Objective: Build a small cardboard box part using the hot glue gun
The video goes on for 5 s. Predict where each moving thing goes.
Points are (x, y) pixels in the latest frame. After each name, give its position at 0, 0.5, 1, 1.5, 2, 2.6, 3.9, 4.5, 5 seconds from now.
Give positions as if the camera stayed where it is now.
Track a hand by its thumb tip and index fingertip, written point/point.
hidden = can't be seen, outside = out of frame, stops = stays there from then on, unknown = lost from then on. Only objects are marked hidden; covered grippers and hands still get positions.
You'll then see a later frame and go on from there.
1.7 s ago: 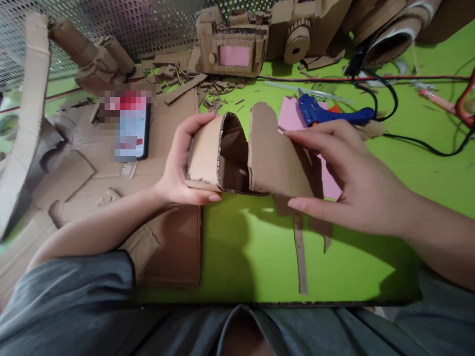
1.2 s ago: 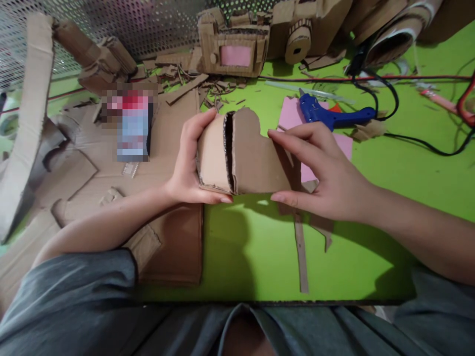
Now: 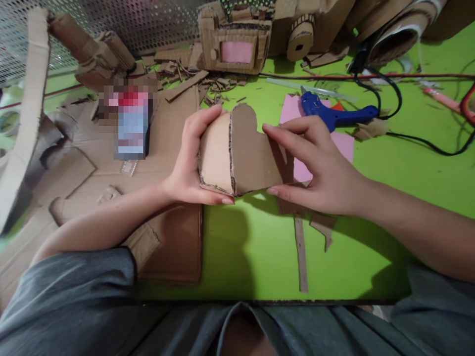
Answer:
curved hollow cardboard box body: (218, 154) (219, 152) (218, 153) (218, 153) (219, 152) (219, 152) (218, 151) (216, 147) (217, 169)
flat L-shaped cardboard side panel: (256, 156) (252, 155) (252, 156) (251, 155) (253, 154) (255, 153) (250, 152) (247, 149) (247, 171)
left hand: (207, 222)/(209, 113) (198, 224)/(202, 111) (209, 219)/(205, 111) (209, 218)/(211, 111) (210, 217)/(213, 111) (203, 223)/(205, 111) (211, 220)/(211, 108) (201, 219)/(207, 108) (207, 207)/(216, 133)
right hand: (264, 194)/(256, 127) (241, 200)/(232, 105) (241, 197)/(233, 114) (242, 201)/(229, 118) (247, 202)/(233, 116) (257, 189)/(243, 101) (253, 193)/(234, 100) (249, 191)/(225, 103) (251, 219)/(224, 110)

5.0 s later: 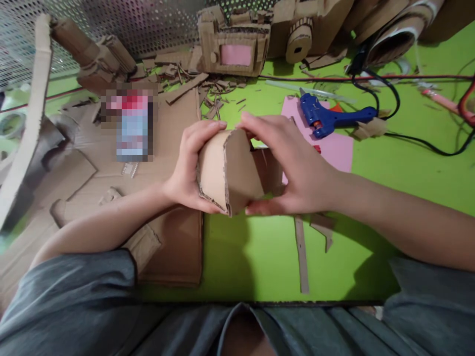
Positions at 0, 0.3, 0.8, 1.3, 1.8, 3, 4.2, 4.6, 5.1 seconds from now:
curved hollow cardboard box body: (217, 170) (218, 176) (217, 175) (242, 118) (248, 137) (242, 143) (245, 147) stops
flat L-shaped cardboard side panel: (246, 172) (247, 179) (247, 178) (252, 154) (249, 174) (244, 172) (245, 176) (248, 177) (248, 173)
left hand: (207, 208)/(216, 134) (198, 217)/(203, 137) (207, 214)/(214, 133) (203, 191)/(204, 108) (222, 199)/(225, 136) (228, 185)/(238, 156) (222, 193)/(228, 155) (212, 192)/(228, 154) (217, 194)/(228, 149)
right hand: (251, 219)/(224, 113) (239, 218)/(217, 140) (240, 210)/(222, 129) (273, 162)/(277, 81) (256, 193)/(269, 88) (261, 176)/(246, 152) (261, 183)/(249, 132) (266, 185)/(271, 105) (261, 188)/(259, 112)

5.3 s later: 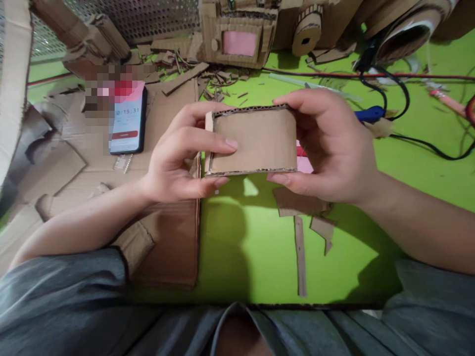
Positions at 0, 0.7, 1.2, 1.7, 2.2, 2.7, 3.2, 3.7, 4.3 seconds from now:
curved hollow cardboard box body: (251, 141) (251, 139) (246, 127) (246, 144) (248, 151) (244, 159) stops
flat L-shaped cardboard side panel: (251, 173) (251, 171) (245, 154) (247, 158) (249, 156) (245, 162) (245, 167) (245, 167) (245, 163)
left hand: (216, 192)/(231, 147) (221, 189)/(227, 149) (202, 141)/(213, 113) (222, 142)/(223, 122) (221, 125)/(227, 118) (226, 138)/(223, 129) (231, 151)/(230, 128) (231, 152)/(229, 129) (233, 145)/(232, 135)
right hand: (264, 184)/(264, 106) (269, 167)/(261, 88) (271, 172)/(264, 79) (282, 137)/(256, 97) (278, 128)/(250, 99) (264, 148)/(253, 114) (266, 151)/(248, 117) (265, 146)/(247, 120) (264, 138)/(244, 114)

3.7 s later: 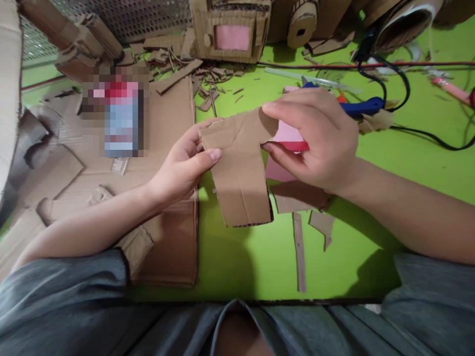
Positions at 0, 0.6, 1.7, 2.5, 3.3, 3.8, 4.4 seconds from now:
curved hollow cardboard box body: (240, 163) (240, 160) (235, 155) (233, 143) (237, 126) (239, 124) (235, 123)
flat L-shaped cardboard side panel: (240, 165) (240, 161) (235, 153) (233, 143) (241, 157) stops
left hand: (225, 150)/(223, 126) (227, 143)/(227, 133) (216, 149)/(223, 112) (203, 166)/(197, 92) (219, 185)/(207, 85) (217, 175)/(205, 84) (230, 170)/(214, 84)
right hand: (259, 143)/(240, 117) (259, 135)/(238, 110) (258, 148)/(256, 115) (271, 149)/(253, 117) (262, 172)/(241, 136) (271, 158)/(249, 96) (268, 193)/(223, 118)

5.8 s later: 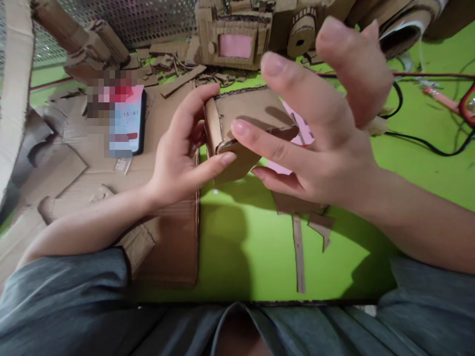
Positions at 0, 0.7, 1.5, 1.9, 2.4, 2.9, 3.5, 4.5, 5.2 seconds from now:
curved hollow cardboard box body: (241, 119) (239, 119) (245, 130) (247, 128) (245, 159) (231, 178) (232, 182) (228, 187) (236, 175)
flat L-shaped cardboard side panel: (241, 158) (241, 152) (246, 163) (246, 161) (245, 161) (231, 173) (234, 174) (231, 177) (239, 167)
left hand: (226, 184)/(214, 88) (224, 177)/(211, 87) (216, 188)/(217, 97) (218, 185)/(221, 102) (218, 131)/(227, 118) (229, 151)/(222, 122) (254, 163)/(254, 139) (240, 155)/(251, 140) (242, 164)/(268, 145)
right hand: (244, 167)/(222, 131) (267, 165)/(246, 104) (275, 155)/(249, 110) (277, 145)/(250, 105) (284, 112)/(242, 113) (255, 164)/(247, 141) (255, 163)/(249, 139) (250, 162)/(249, 153) (254, 156)/(255, 150)

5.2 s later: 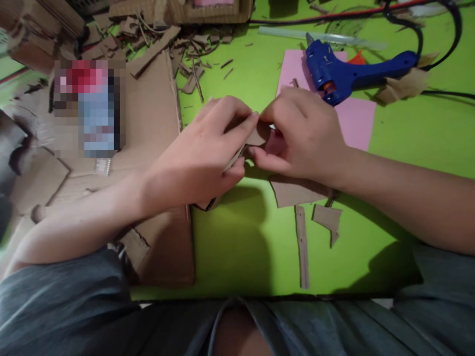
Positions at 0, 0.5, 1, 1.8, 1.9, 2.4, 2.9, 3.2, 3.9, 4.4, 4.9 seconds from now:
curved hollow cardboard box body: (226, 166) (254, 131) (244, 151) (239, 151) (238, 151) (238, 149) (237, 149) (233, 147) (226, 151) (216, 145) (215, 146)
flat L-shaped cardboard side panel: (229, 156) (254, 116) (242, 131) (236, 129) (236, 130) (235, 129) (236, 127) (232, 128) (226, 129) (219, 113) (218, 115)
blue hot glue gun: (350, 73) (350, 73) (350, 73) (350, 73) (350, 73) (350, 73) (344, 75) (355, 63) (376, 107) (370, 121) (356, 127)
left hand: (231, 153)/(262, 126) (250, 139)/(281, 109) (222, 150)/(265, 135) (232, 144)/(263, 125) (232, 144)/(262, 124) (229, 146)/(261, 123) (226, 147)/(257, 126) (221, 155)/(250, 119) (226, 149)/(234, 116) (209, 124)/(225, 100) (212, 125)/(228, 104)
right hand: (246, 142)/(248, 134) (256, 135)/(276, 122) (245, 162)/(255, 147) (251, 153)/(252, 154) (251, 155)/(252, 155) (311, 83)/(284, 84) (343, 89)/(337, 53) (352, 83)/(342, 52) (321, 156)/(330, 148) (320, 161)/(315, 148) (311, 154)/(292, 146)

